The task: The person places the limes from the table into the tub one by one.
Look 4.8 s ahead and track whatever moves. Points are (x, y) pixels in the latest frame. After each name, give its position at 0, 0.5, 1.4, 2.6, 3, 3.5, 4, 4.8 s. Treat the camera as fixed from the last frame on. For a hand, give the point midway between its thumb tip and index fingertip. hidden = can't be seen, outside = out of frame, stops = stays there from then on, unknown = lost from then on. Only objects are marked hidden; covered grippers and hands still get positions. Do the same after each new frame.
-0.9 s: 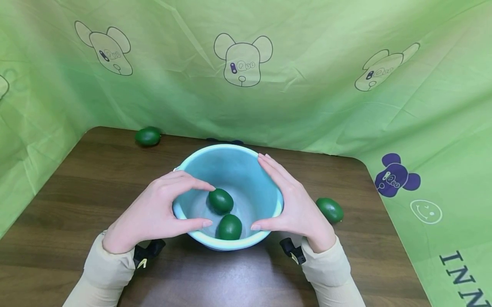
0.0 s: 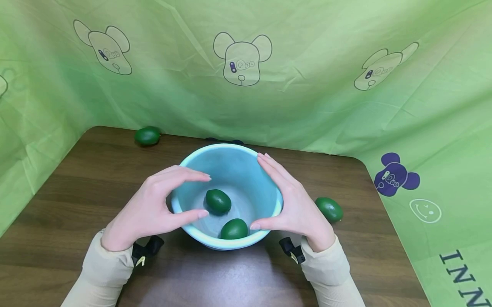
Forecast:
left hand: (221, 197) (215, 187) (198, 172) (159, 131) (156, 131) (155, 128) (156, 122) (158, 122)

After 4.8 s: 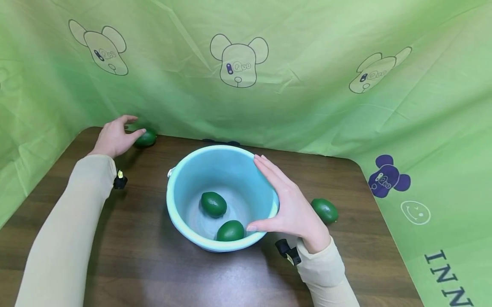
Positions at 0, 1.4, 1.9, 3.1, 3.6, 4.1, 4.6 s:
green lime: (145, 137) (146, 133) (147, 135) (149, 128) (149, 127) stops
left hand: (154, 122) (162, 133) (164, 135) (165, 127) (164, 126) stops

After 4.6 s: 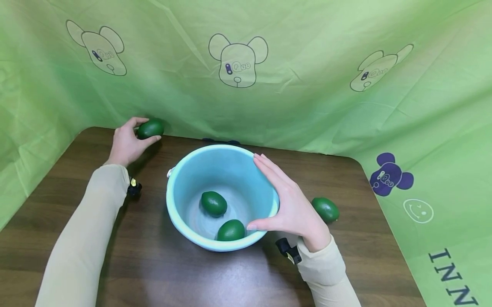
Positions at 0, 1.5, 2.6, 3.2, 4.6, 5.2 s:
green lime: (151, 129) (160, 129) (156, 130) (157, 131) (155, 138) (160, 146)
left hand: (167, 128) (176, 128) (173, 129) (173, 130) (170, 139) (176, 148)

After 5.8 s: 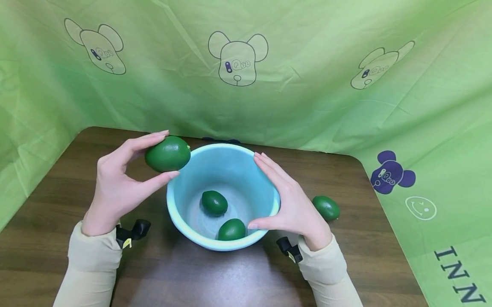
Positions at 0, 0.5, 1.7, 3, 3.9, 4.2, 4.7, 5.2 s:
green lime: (168, 154) (177, 166) (194, 186) (196, 195) (196, 200) (200, 226) stops
left hand: (183, 157) (193, 166) (211, 190) (213, 199) (215, 203) (215, 205) (215, 197) (213, 189)

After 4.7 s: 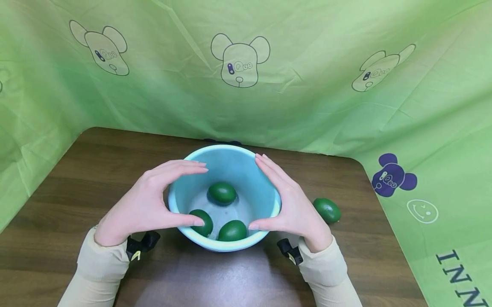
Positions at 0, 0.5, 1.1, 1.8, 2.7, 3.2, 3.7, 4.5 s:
left hand: (217, 197) (214, 189) stops

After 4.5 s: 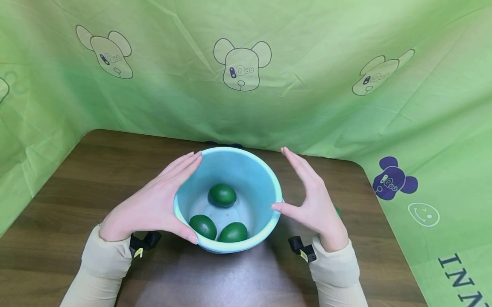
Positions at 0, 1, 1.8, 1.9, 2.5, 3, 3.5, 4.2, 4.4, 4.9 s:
green lime: (339, 212) (339, 212) (339, 212) (339, 212) (339, 212) (339, 212) (339, 212) (323, 209) stops
right hand: (291, 179) (318, 168) (357, 164) (358, 164) (362, 170) (359, 179) (351, 195) (337, 209) stops

